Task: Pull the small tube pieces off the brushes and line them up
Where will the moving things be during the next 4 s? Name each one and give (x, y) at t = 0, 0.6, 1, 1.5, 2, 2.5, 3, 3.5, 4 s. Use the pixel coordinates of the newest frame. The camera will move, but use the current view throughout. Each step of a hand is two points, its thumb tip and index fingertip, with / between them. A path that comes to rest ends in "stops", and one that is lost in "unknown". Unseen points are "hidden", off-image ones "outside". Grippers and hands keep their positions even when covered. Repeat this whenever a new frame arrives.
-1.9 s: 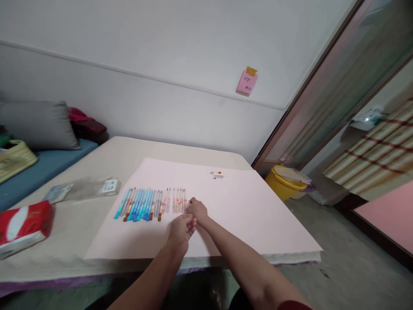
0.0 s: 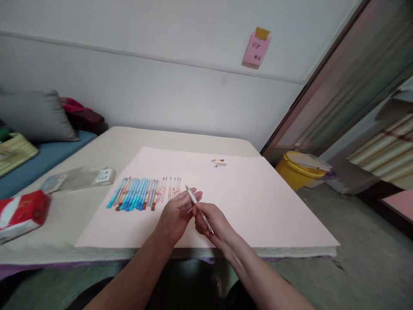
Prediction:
left hand: (190, 193)/(194, 191) (192, 193)/(192, 197) (191, 193)/(190, 194) (190, 192)/(190, 195) (189, 191)/(191, 191) (187, 191)/(190, 190) (187, 191)/(191, 190) (184, 190)/(185, 191) (192, 197)/(190, 194)

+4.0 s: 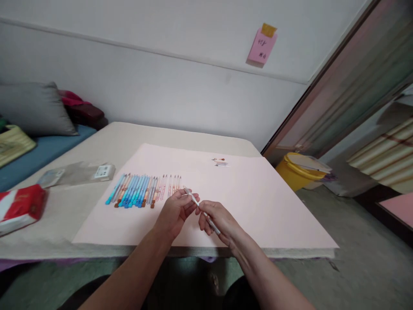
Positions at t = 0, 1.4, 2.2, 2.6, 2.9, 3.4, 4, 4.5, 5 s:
peach patterned pen barrel: (204, 213) (204, 202) (206, 199) (208, 200) (209, 200) (210, 200) (204, 207) (205, 211) (210, 209)
thin white pen refill: hidden hidden (198, 197) (200, 197) (200, 196) (200, 194) (194, 202) (189, 201) (188, 199)
left hand: (192, 196)/(191, 193) (195, 198)/(192, 197) (187, 194)/(186, 194) (184, 192)/(184, 192) (182, 190)/(182, 190) (185, 193)/(184, 192) (196, 201)/(194, 201) (189, 197)/(186, 200) (183, 194)/(180, 195)
right hand: (200, 206)/(197, 213) (211, 206)/(209, 206) (214, 202)/(212, 204) (212, 201)/(208, 202) (212, 201)/(208, 205) (212, 200)/(211, 206) (203, 205)/(203, 211) (200, 205)/(201, 210) (204, 201)/(202, 205)

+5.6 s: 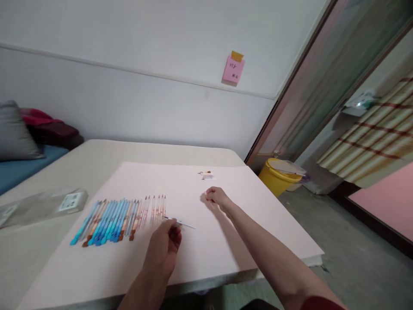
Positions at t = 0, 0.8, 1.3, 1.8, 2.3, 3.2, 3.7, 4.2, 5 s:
peach patterned pen barrel: (208, 192) (207, 180) (210, 183) stops
thin white pen refill: (179, 223) (189, 214) (188, 220) (188, 222) (186, 220) (196, 215) (211, 187) stops
left hand: (176, 219)/(171, 221) (185, 211)/(183, 212) (187, 216)/(183, 217) (190, 221)/(188, 222) (191, 221)/(189, 221) (197, 223)/(196, 222) (202, 226)/(198, 221) (204, 226)/(200, 221) (201, 229)/(198, 223)
right hand: (206, 197)/(206, 195) (209, 181)/(206, 182) (204, 211)/(202, 214) (195, 224)/(189, 223) (195, 219)/(185, 220) (203, 219)/(201, 218) (211, 188)/(214, 188) (216, 185)/(215, 185) (211, 191)/(211, 191)

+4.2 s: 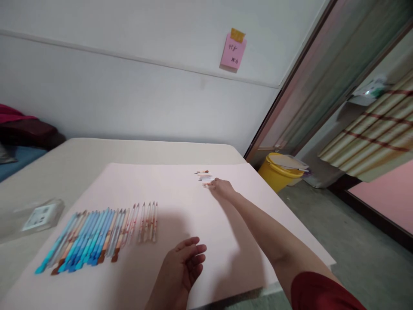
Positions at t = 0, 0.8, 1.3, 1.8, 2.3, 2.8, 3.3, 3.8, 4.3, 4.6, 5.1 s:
pink patterned pen barrel: (156, 221) (156, 221) (156, 221) (156, 221) (156, 221) (155, 216) (167, 224) (180, 242) (162, 251) (161, 251) (159, 256)
left hand: (199, 247)/(195, 239) (196, 253)/(192, 242) (191, 248)/(191, 240) (182, 257)/(183, 251) (120, 235)/(123, 235) (160, 237)/(157, 233) (169, 243)/(165, 257) (160, 246)/(162, 252) (160, 244)/(162, 245) (160, 244)/(162, 244) (156, 241)/(156, 248)
right hand: (214, 187)/(214, 187) (209, 194)/(209, 194) (205, 197)/(205, 194) (192, 244)/(194, 244) (190, 271)/(190, 268) (182, 281)/(184, 269) (180, 244)/(179, 235) (180, 243)/(172, 248) (160, 272)/(161, 279) (160, 268)/(163, 278) (160, 276)/(159, 281)

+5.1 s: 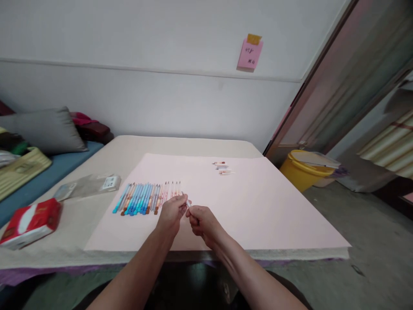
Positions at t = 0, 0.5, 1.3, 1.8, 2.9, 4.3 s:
pink patterned pen barrel: (188, 207) (189, 207) (195, 207) (196, 207) (201, 216) (203, 209)
thin white pen refill: hidden hidden hidden hidden (183, 201) (200, 206)
left hand: (188, 194)/(187, 199) (189, 193)/(188, 198) (190, 196)/(191, 195) (191, 194)/(192, 192) (174, 191)/(171, 192) (194, 203)/(193, 204)
right hand: (191, 212)/(191, 215) (192, 211)/(192, 214) (195, 209)/(195, 212) (195, 209)/(195, 212) (195, 209)/(191, 214) (200, 206)/(203, 209)

